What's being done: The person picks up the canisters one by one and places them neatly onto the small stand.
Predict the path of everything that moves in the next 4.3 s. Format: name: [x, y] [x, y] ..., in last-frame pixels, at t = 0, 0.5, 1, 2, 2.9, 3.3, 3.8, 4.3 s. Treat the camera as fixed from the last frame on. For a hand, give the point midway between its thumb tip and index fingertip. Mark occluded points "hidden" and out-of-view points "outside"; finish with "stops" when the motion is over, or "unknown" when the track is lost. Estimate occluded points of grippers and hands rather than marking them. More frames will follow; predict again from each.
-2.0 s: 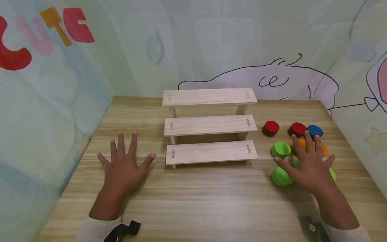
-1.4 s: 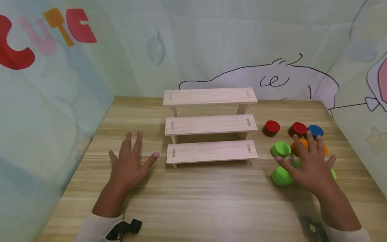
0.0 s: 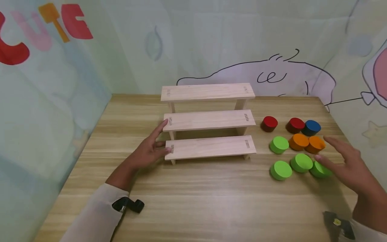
green round canister: [321, 169] [321, 169] [321, 169] [323, 168] [326, 159] [323, 146] [308, 123] [291, 108]
right hand: [310, 144] [315, 153] [310, 160] [311, 165] [314, 155] [313, 141] [298, 119] [283, 105]

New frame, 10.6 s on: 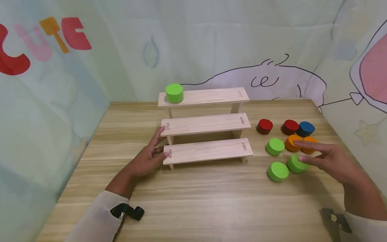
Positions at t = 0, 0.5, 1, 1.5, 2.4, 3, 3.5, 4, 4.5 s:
green round canister: [298, 163] [298, 163] [298, 164] [299, 164] [307, 152] [313, 140] [316, 130] [303, 117] [277, 107]
right hand: [287, 149] [289, 157] [288, 163] [290, 165] [300, 151] [309, 141] [310, 130] [297, 115] [273, 107]

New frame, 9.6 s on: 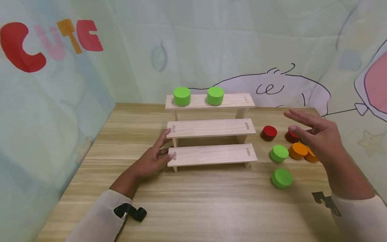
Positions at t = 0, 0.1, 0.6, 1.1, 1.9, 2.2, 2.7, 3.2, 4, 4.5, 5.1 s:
green round canister: [282, 178] [282, 178] [282, 178] [282, 178] [282, 178] [282, 178] [282, 178] [281, 176] [283, 155] [281, 135] [281, 108]
right hand: [278, 119] [279, 124] [278, 143] [278, 165] [276, 177] [275, 177] [275, 177] [275, 174] [279, 156] [276, 138] [276, 106]

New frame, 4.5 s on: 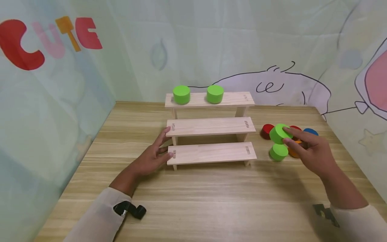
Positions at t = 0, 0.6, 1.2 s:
green round canister: [281, 134] [280, 106] [267, 92]
right hand: [275, 137] [276, 105] [262, 91]

